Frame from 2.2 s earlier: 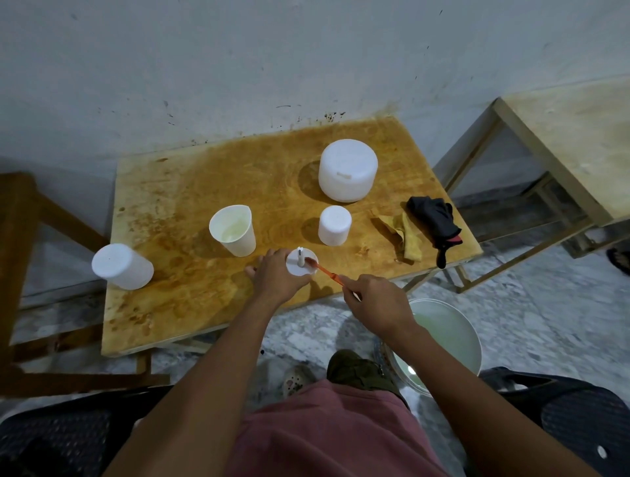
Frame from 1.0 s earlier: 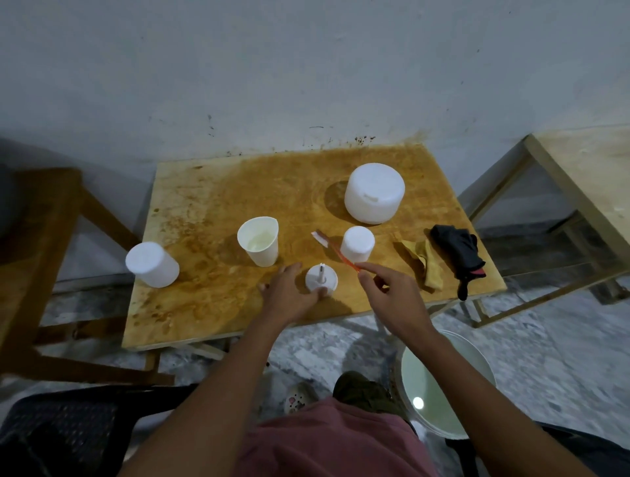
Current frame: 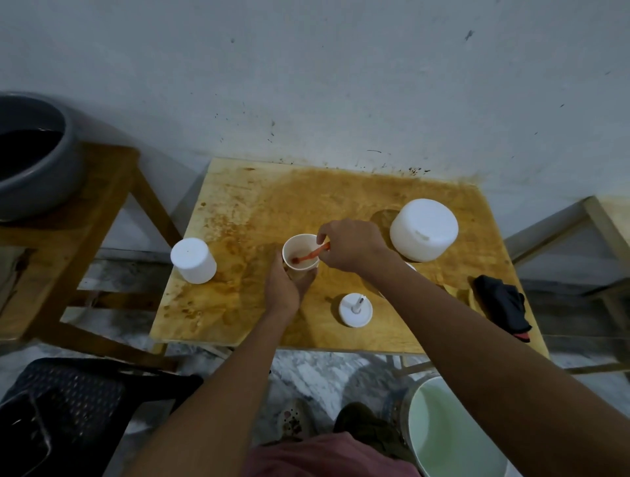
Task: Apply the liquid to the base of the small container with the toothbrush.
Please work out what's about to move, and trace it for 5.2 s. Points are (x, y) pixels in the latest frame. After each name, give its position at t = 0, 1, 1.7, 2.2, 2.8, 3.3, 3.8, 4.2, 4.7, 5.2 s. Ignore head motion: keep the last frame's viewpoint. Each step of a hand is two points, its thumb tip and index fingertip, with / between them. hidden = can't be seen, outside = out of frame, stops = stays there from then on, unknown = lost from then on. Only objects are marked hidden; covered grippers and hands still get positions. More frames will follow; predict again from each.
orange toothbrush: (315, 253) (329, 253) stops
white round container base with stem: (355, 310) (355, 310) (364, 313) (431, 412) (482, 453) (466, 433) (467, 421) (467, 422) (468, 426) (464, 427)
left hand: (319, 269)/(297, 251) (361, 322)/(336, 287) (366, 329)/(355, 291) (428, 436)/(438, 404) (461, 452)/(457, 418) (418, 413)/(416, 402) (408, 406)/(413, 400) (407, 405)/(409, 397) (406, 405)/(408, 396) (417, 410)/(416, 401)
right hand: (318, 247)/(317, 236) (379, 305)/(374, 293) (384, 304)/(375, 310) (446, 404)/(430, 393) (493, 459)/(489, 453) (472, 439)/(470, 430) (466, 431)/(474, 421) (468, 434)/(476, 424) (468, 438)/(476, 429) (469, 432)/(465, 426)

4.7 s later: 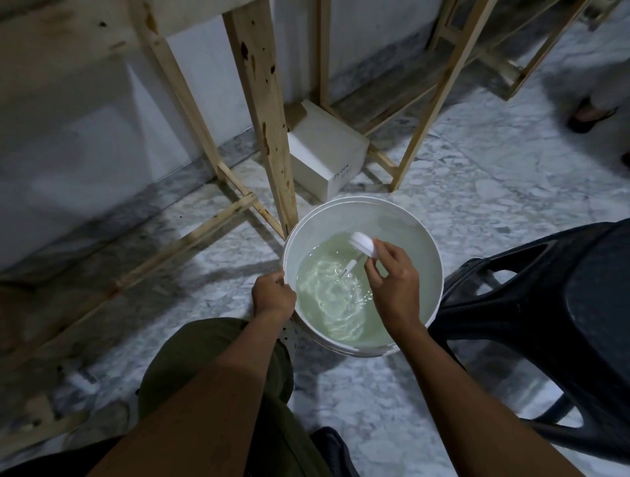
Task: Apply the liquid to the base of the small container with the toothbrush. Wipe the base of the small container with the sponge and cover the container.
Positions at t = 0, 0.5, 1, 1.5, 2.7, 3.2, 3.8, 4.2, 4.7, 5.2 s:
white round container base with stem: (363, 245) (358, 251) (290, 226) hidden hidden outside outside outside outside outside
left hand: (285, 288)/(285, 275) (295, 283)/(294, 272) (314, 259)/(287, 197) unknown
right hand: (372, 260)/(374, 240) (367, 252)/(359, 248) (312, 214)/(309, 223) unknown

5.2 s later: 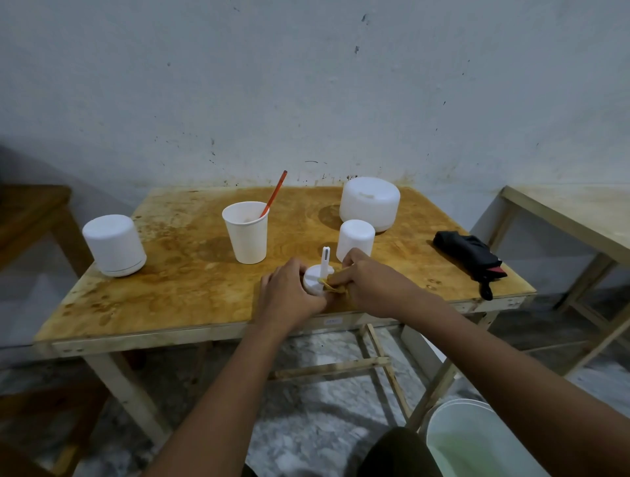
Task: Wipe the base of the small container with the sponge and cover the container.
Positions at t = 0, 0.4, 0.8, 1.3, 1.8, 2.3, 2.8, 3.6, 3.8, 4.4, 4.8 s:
yellow wiping cloth: (333, 284) (329, 286) (328, 284) (327, 286) (315, 291) (349, 286) (330, 279) (325, 263) (327, 268) (320, 257) (319, 254)
left hand: (331, 289)/(310, 267) (327, 288)/(317, 265) (331, 294)/(324, 269) (328, 296)/(311, 267) (295, 282)/(295, 278) (324, 292)/(314, 271) (307, 290)/(307, 266) (313, 287)/(311, 276) (311, 287)/(313, 271) (327, 288)/(308, 278) (325, 287)/(308, 270)
right hand: (348, 283)/(326, 278) (346, 285)/(321, 280) (348, 279)/(324, 280) (349, 281)/(321, 283) (328, 288)/(304, 290) (346, 266)/(342, 281) (329, 259)/(318, 271) (335, 268)/(322, 276) (337, 268)/(330, 286) (354, 288)/(329, 261) (341, 267)/(315, 237)

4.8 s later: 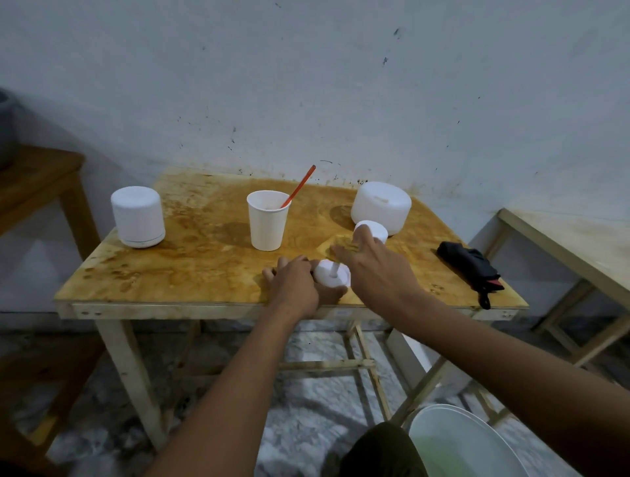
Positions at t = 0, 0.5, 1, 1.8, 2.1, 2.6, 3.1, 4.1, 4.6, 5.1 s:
yellow wiping cloth: (341, 247) (330, 268) (346, 269) (355, 266) (356, 263) (365, 255) (374, 254) (353, 262) (348, 264) (348, 269)
left hand: (339, 280)/(322, 262) (317, 276)/(323, 264) (337, 280)/(327, 268) (351, 286)/(327, 261) (349, 284)/(329, 261) (349, 289)/(330, 261) (358, 289)/(335, 265) (331, 275)/(321, 260) (323, 272)/(320, 260) (327, 270)/(319, 260)
right hand: (358, 262)/(337, 232) (352, 299)/(342, 278) (363, 270)/(342, 261) (352, 249)/(337, 245) (356, 252)/(346, 258) (359, 255)/(349, 259) (362, 253)/(354, 255) (362, 280)/(349, 254) (357, 281)/(348, 254) (357, 285)/(343, 258)

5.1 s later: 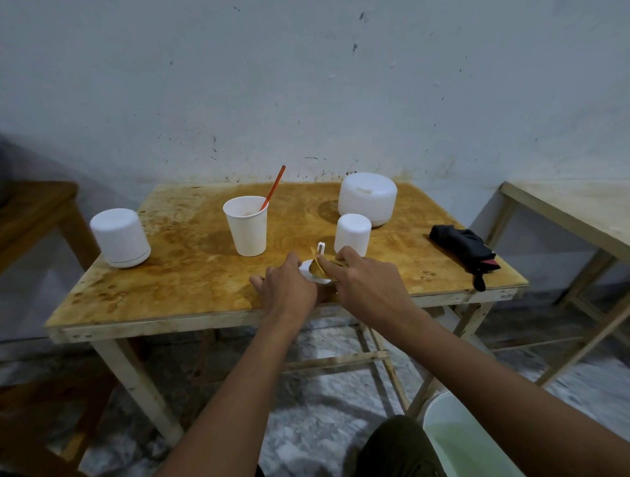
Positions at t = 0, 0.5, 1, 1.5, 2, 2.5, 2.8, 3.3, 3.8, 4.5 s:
white round container base with stem: (314, 271) (313, 271) (319, 260) (318, 259) (318, 261) (317, 271) (316, 274) (317, 274) (316, 270) (321, 266)
small white cylindrical container cover: (352, 234) (352, 234) (352, 234) (352, 234) (351, 231) (321, 243) (319, 245) (319, 245) (320, 243) (321, 240)
yellow wiping cloth: (324, 267) (325, 274) (416, 253) (415, 246) (434, 253) stops
left hand: (309, 269)/(301, 260) (322, 280)/(305, 263) (334, 265)/(310, 245) (334, 265)/(310, 243) (337, 270)/(309, 244) (321, 276)/(301, 251) (321, 275)/(304, 253) (324, 273)/(305, 251) (321, 267)/(301, 243) (332, 261)/(307, 242)
right hand: (340, 281)/(323, 255) (342, 279)/(320, 262) (405, 238)/(408, 243) (428, 237)/(430, 237) (344, 235)/(362, 207) (315, 252)/(327, 214) (313, 257)/(325, 217) (315, 259)/(324, 219) (315, 255)/(324, 217) (332, 234)/(334, 222)

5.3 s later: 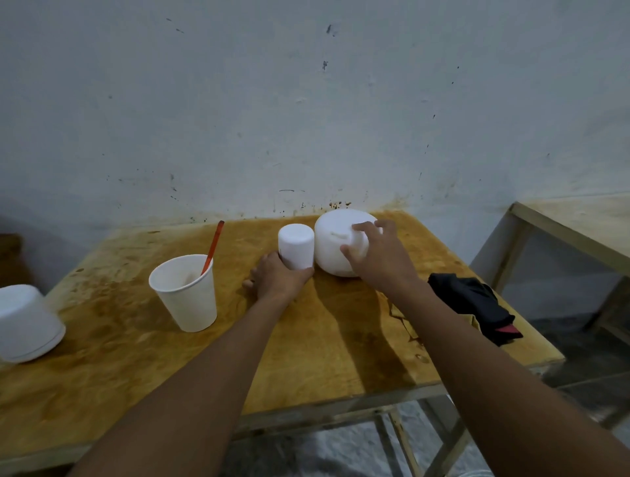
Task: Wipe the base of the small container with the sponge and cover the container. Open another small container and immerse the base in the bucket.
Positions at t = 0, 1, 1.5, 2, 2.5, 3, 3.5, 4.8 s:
small white cylindrical container cover: (26, 321) (26, 321) (23, 311) (51, 318) (171, 332) (275, 314) (276, 317) (325, 309)
white round container base with stem: (37, 350) (37, 350) hidden hidden hidden (276, 347) (272, 354) (275, 339)
left hand: (311, 264)/(280, 254) (134, 335)/(127, 310) (70, 328)/outside (81, 341)/(22, 326) (194, 374)/(151, 328) (277, 342)/(263, 306) (278, 360)/(256, 308) (291, 362)/(260, 308)
right hand: (343, 245)/(356, 224) (224, 340)/(255, 319) (217, 343)/(258, 316) (216, 343)/(257, 315) (236, 328)/(257, 321) (250, 331)/(284, 280) (257, 331)/(281, 283) (310, 311)/(336, 279)

